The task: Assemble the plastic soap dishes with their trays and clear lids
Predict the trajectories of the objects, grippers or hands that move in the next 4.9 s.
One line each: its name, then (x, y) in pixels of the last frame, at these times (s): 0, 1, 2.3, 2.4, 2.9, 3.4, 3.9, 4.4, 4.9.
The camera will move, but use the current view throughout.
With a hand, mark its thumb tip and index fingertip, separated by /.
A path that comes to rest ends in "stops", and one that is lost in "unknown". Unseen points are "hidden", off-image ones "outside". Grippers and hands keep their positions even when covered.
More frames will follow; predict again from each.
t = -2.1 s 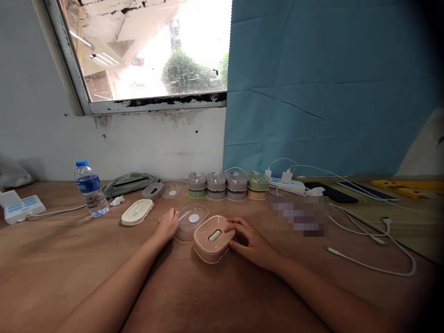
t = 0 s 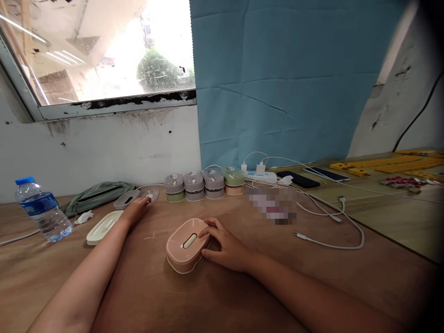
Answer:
left hand: (149, 204)/(152, 204) (148, 205)/(153, 203) (144, 203)/(152, 200) (144, 203)/(152, 200) (147, 206)/(153, 205) (147, 206)/(151, 205) (146, 204)/(150, 204) (194, 268)/(189, 234) (182, 272)/(174, 229)
right hand: (205, 254)/(199, 240) (204, 251)/(199, 241) (205, 253)/(200, 242) (205, 252)/(199, 242) (206, 252)/(200, 242) (206, 252)/(199, 242) (206, 252)/(200, 242) (206, 251)/(200, 242) (207, 264)/(195, 230)

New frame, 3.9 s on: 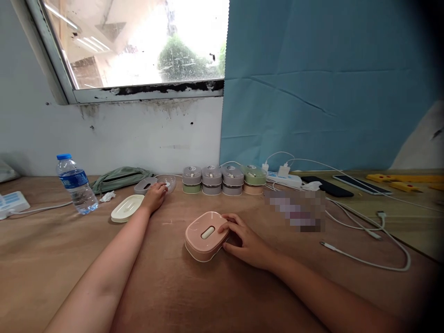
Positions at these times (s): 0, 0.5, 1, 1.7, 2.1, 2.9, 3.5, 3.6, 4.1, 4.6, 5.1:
pink slotted soap tray: (206, 234) (209, 234) (207, 236) (210, 239) (202, 224) (178, 213) (135, 173) (139, 177) (145, 178) stops
cream soap dish base: hidden hidden hidden (210, 251) (213, 247) (213, 240) stops
left hand: (165, 192)/(168, 192) (214, 258)/(210, 226) (202, 260)/(195, 219) (198, 266)/(197, 219) (195, 239)/(190, 215) (182, 228)/(174, 216) (143, 182)/(131, 180) (144, 184)/(132, 180) (150, 183)/(138, 179) (152, 184)/(140, 180) (153, 184)/(141, 180)
right hand: (225, 245)/(219, 235) (226, 244)/(220, 235) (226, 257)/(215, 223) (224, 265)/(220, 214) (223, 263)/(224, 207) (223, 261)/(216, 222) (224, 266)/(213, 228) stops

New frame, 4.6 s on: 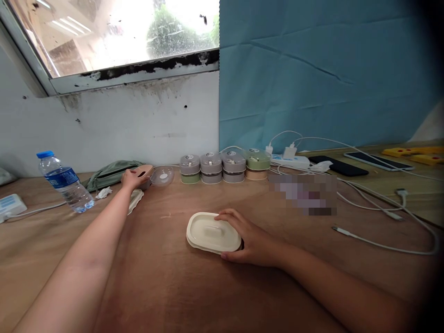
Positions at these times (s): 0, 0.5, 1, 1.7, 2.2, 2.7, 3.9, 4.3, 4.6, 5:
cream soap dish base: (213, 233) (213, 233) (213, 235) (208, 226) (125, 191) (127, 199) (127, 198) (128, 196) (121, 202) (121, 202)
left hand: (149, 177)/(135, 173) (150, 177)/(136, 173) (183, 205)/(182, 194) (195, 249)/(194, 241) (132, 201)/(128, 202) (127, 204)/(123, 206) (131, 205)/(127, 207) (133, 202)/(128, 197) (181, 186)/(173, 170) (200, 169)/(185, 156)
right hand: (226, 260)/(215, 220) (226, 259)/(215, 221) (228, 259)/(215, 219) (226, 239)/(219, 211) (231, 216)/(230, 204) (231, 219)/(229, 209) (227, 232)/(223, 225) (228, 233)/(223, 227) (229, 235)/(222, 228) (232, 236)/(223, 228)

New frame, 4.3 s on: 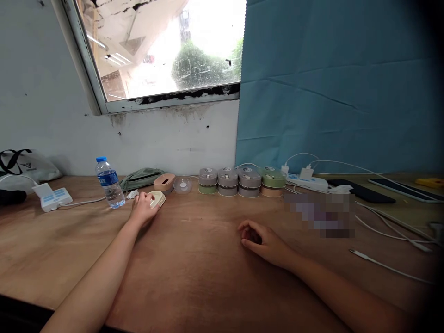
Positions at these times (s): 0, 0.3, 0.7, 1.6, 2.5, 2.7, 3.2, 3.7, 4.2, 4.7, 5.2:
clear plastic lid with round sticker: (208, 172) (208, 172) (209, 172) (227, 232) (231, 236) (229, 235) (230, 235) (229, 235) (245, 207) (256, 208) (251, 208)
gray slotted soap tray: (208, 179) (208, 179) (209, 179) (227, 240) (231, 247) stops
cream soap dish base: hidden hidden hidden (228, 253) (230, 263) stops
left hand: (160, 204)/(155, 200) (201, 195)/(196, 180) (218, 182)/(205, 169) (215, 258)/(220, 220) (197, 199)/(200, 197) (200, 198)/(200, 196) (198, 197)/(197, 197) (197, 197)/(197, 196) (235, 202)/(238, 202) (232, 201)/(238, 203) (228, 200)/(233, 203)
right hand: (244, 240)/(240, 234) (245, 242)/(239, 235) (247, 244)/(240, 235) (243, 243)/(237, 215) (240, 250)/(236, 217) (240, 253)/(235, 219) (239, 253)/(234, 219) (240, 252)/(235, 218) (266, 207)/(247, 208) (275, 201)/(251, 214) (269, 202)/(251, 217)

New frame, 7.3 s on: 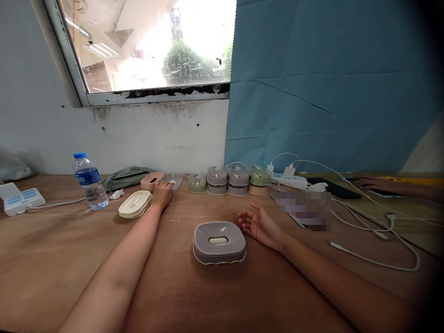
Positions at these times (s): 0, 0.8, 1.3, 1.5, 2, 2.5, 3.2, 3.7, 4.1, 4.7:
gray slotted soap tray: (219, 241) (219, 241) (219, 241) (222, 241) (221, 226) (205, 218) (196, 216) stops
cream soap dish base: (219, 260) (219, 260) (219, 260) (219, 260) (221, 241) (223, 240) (237, 220) (235, 229) (178, 187) (137, 199)
left hand: (170, 191)/(175, 185) (170, 191)/(175, 187) (216, 228)/(222, 205) (223, 265)/(237, 217) (220, 237)/(228, 198) (208, 224)/(212, 196) (226, 202)/(226, 194) (232, 227)/(236, 223) (179, 188)/(181, 185) (141, 201)/(138, 195)

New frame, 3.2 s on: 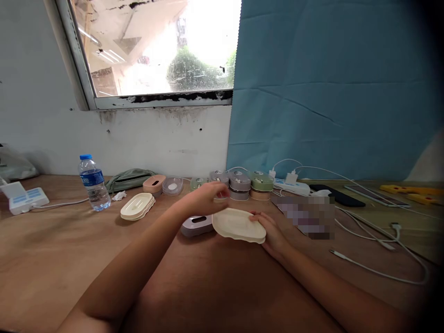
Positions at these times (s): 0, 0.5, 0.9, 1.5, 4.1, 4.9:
gray slotted soap tray: (198, 223) (198, 223) (198, 223) (198, 223) (198, 223) (161, 160)
cream soap dish base: (239, 226) (236, 234) (180, 191) (138, 201) (142, 203) (142, 203)
left hand: (227, 206)/(228, 198) (233, 233)/(237, 229) (181, 191)/(183, 189) (143, 203)/(140, 197) unknown
right hand: (248, 218)/(249, 213) (246, 218)/(248, 214) (253, 210)/(247, 213) (251, 210)/(248, 216) (246, 216)/(251, 222) (248, 217)/(254, 223)

